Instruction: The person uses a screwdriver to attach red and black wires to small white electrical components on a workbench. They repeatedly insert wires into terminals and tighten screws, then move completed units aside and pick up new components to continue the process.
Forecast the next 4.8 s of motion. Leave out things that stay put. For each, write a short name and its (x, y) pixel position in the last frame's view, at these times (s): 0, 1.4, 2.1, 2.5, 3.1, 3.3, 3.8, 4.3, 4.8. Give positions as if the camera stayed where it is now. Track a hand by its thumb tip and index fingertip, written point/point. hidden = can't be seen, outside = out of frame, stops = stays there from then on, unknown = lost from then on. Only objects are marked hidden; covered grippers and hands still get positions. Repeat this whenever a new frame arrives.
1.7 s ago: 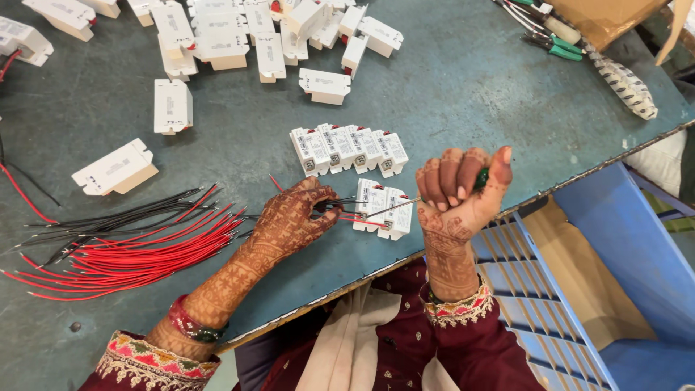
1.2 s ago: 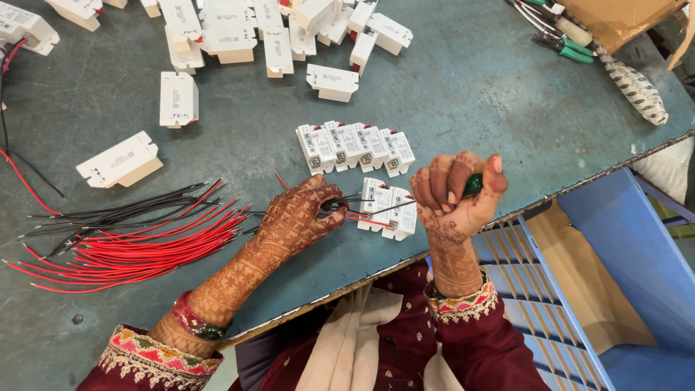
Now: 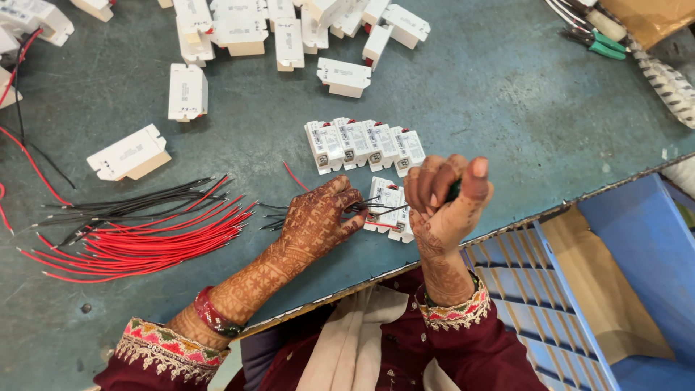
green-handled screwdriver: (434, 198) (489, 222) (476, 224) (481, 223) (433, 252) (459, 288) (425, 258) (446, 251) (453, 251)
white driver module: (381, 204) (381, 204) (381, 204) (381, 204) (381, 204) (381, 204) (383, 201) (370, 207) (357, 222)
white driver module: (403, 215) (403, 215) (403, 215) (403, 215) (419, 218) (425, 221) (411, 201) (397, 204) (384, 207)
small bunch of black wires: (317, 210) (335, 222) (343, 218) (320, 207) (276, 182) (290, 189) (332, 230) (320, 219) (299, 211)
left hand: (363, 220)/(357, 208) (376, 234)/(375, 220) (383, 235)/(383, 215) (347, 204)/(358, 192) (324, 174)/(322, 164) (331, 192)/(326, 184) (373, 241)/(372, 228) (363, 228)/(357, 222) (343, 215)/(341, 209)
right hand: (486, 165)/(443, 204) (560, 190)/(505, 224) (534, 205)/(481, 231) (491, 188)/(473, 215) (407, 266)/(403, 240) (413, 296)/(402, 267) (388, 243)/(390, 229) (419, 240)/(415, 235) (430, 238)/(423, 234)

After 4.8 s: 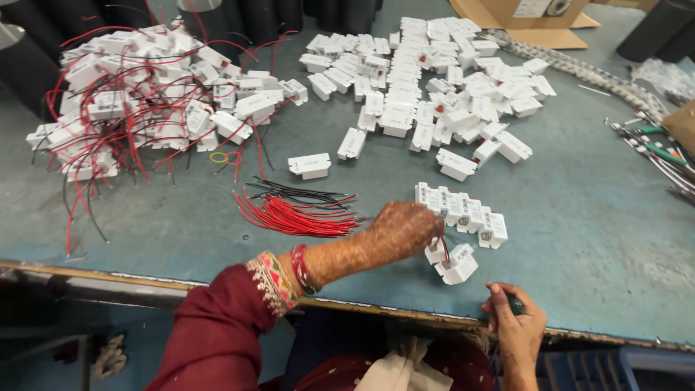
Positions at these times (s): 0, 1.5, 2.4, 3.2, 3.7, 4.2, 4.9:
green-handled screwdriver: (514, 307) (527, 263) (511, 261) (468, 193) (473, 197) (469, 196) (450, 194)
white driver module: (430, 201) (436, 204) (434, 237) (422, 232) stops
white driver module: (453, 207) (453, 207) (448, 244) (443, 247) stops
white driver module: (471, 215) (471, 215) (468, 251) (461, 247) stops
white driver module: (493, 228) (493, 228) (488, 264) hidden hidden hidden hidden
black wire: hidden hidden hidden (405, 232) (387, 226) stops
small bunch of black wires: (402, 220) (426, 192) (406, 220) hidden hidden hidden hidden
left hand: (431, 234)/(430, 231) (444, 189)/(444, 189) (443, 221)/(443, 218) (402, 224)/(400, 217) (396, 222)/(396, 213) (397, 223)/(397, 213) (401, 227)/(398, 216)
right hand: (495, 288)/(489, 287) (505, 246)/(510, 241) (483, 247)/(487, 232) (515, 169)/(481, 197) (520, 178)/(482, 208) (515, 174)/(478, 203) (482, 180)/(460, 199)

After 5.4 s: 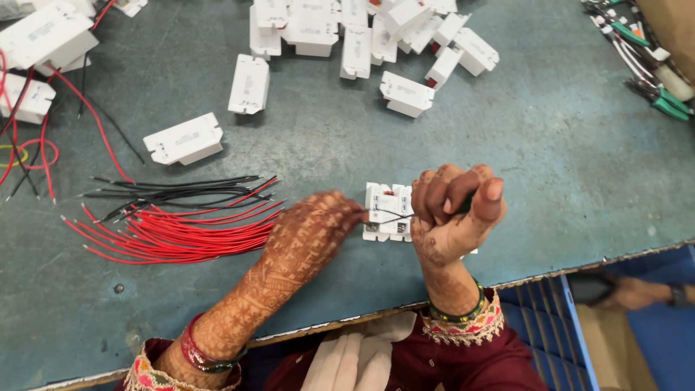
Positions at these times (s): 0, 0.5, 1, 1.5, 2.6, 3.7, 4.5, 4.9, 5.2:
green-handled screwdriver: (440, 211) (505, 217) (500, 227) (497, 225) (472, 228) (534, 246) (534, 274) (567, 291) (575, 292)
white driver module: (377, 211) (383, 182) stops
white driver module: (400, 212) (400, 212) (400, 212) (400, 212) (405, 213) (410, 192) stops
black wire: (331, 213) (324, 193) stops
black wire: hidden (353, 220) (343, 229) (343, 230) (352, 222) (345, 190) stops
black wire: hidden hidden hidden hidden hidden (213, 162) (145, 145) (364, 242) (393, 260)
black wire: hidden hidden hidden hidden hidden hidden hidden (367, 249) (385, 265)
left hand: (361, 218)/(359, 205) (385, 237)/(382, 226) (383, 238)/(381, 229) (382, 238)/(380, 229) (367, 224)/(358, 205) (231, 162)/(226, 149) (160, 145)/(153, 139) (339, 236)/(336, 222) (351, 269)/(348, 221)
right hand: (501, 194)/(455, 208) (596, 203)/(524, 224) (582, 209)/(519, 232) (576, 208)/(513, 231) (542, 207)/(492, 222) (636, 241)/(560, 251) (625, 263)/(557, 278) (655, 287)/(588, 296) (665, 287)/(598, 294)

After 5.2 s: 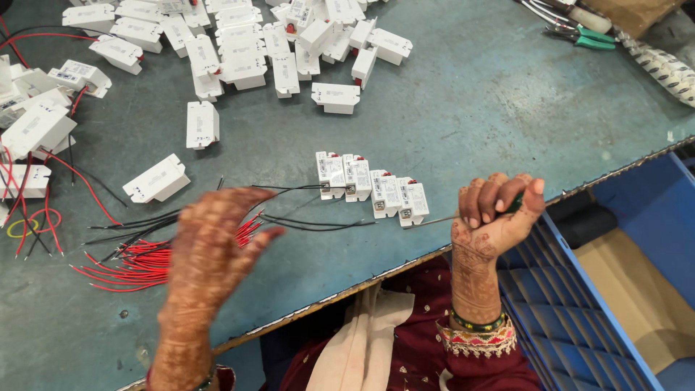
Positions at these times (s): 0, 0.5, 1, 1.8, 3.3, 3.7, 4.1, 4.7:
green-handled screwdriver: (483, 212) (490, 216) (447, 179) (425, 175) (460, 181) (466, 192) (468, 192) (450, 190)
black wire: (321, 224) (321, 221) (317, 206) (314, 207) (324, 223) (327, 209) (327, 208) (317, 196)
black wire: (315, 229) (315, 227) (315, 213) (311, 213) (335, 222) (349, 218) (349, 217) (354, 219)
left hand: (286, 238)/(273, 200) (360, 230)/(356, 214) (360, 213)/(354, 203) (358, 215)/(353, 204) (388, 225)/(390, 217) (391, 221)/(390, 213) (392, 220)/(389, 210) (400, 222)/(394, 212)
right hand: (543, 183)/(503, 208) (551, 186)/(509, 211) (500, 147)/(467, 175) (470, 139)/(443, 170) (513, 146)/(480, 178) (516, 158)/(485, 188) (518, 158)/(487, 188) (475, 156)/(456, 185)

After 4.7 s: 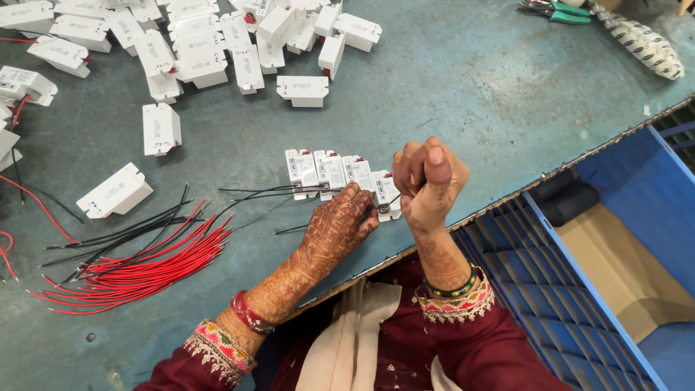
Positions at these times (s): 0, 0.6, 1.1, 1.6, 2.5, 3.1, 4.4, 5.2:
green-handled screwdriver: (417, 188) (430, 175) (434, 175) (432, 208) (447, 210) (456, 199) (433, 193) (416, 191)
black wire: (326, 220) (333, 214) (336, 221) (327, 231) (321, 239) hidden hidden hidden
small bunch of red wires: hidden hidden hidden hidden (193, 261) (326, 227) (316, 225) (321, 220)
left hand: (375, 220)/(368, 210) (379, 215)/(373, 203) (381, 216)/(375, 207) (356, 224)/(348, 201) (208, 263)/(209, 254) (364, 226)/(358, 213) (356, 222)/(351, 212) (358, 220)/(353, 210)
right hand: (439, 152)/(424, 181) (468, 144)/(446, 173) (472, 150)/(446, 177) (478, 180)/(450, 202) (502, 172)/(466, 199) (511, 162)/(475, 192) (480, 157)/(451, 187) (449, 163)/(430, 188)

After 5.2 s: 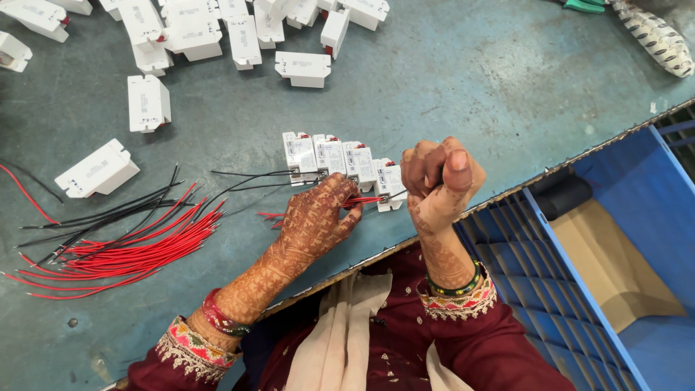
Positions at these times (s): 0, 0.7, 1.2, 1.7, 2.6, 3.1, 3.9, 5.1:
green-handled screwdriver: (426, 184) (431, 180) (401, 159) (395, 156) (387, 154) (380, 154) (391, 168) (343, 153)
small bunch of red wires: (320, 209) (293, 207) (282, 198) (284, 199) (286, 196) (289, 192) (267, 198) (258, 196)
left hand: (359, 210)/(354, 199) (332, 202)/(328, 193) (325, 193)/(319, 186) (326, 193)/(321, 185) (330, 190)/(322, 183) (335, 187)/(327, 183) (310, 190)/(304, 181) (302, 184)/(294, 175)
right hand: (466, 156)/(440, 181) (485, 139)/(453, 170) (450, 111)/(422, 148) (441, 111)/(416, 148) (432, 113)/(409, 149) (415, 119)/(400, 150) (435, 125)/(411, 158) (379, 106)/(365, 141)

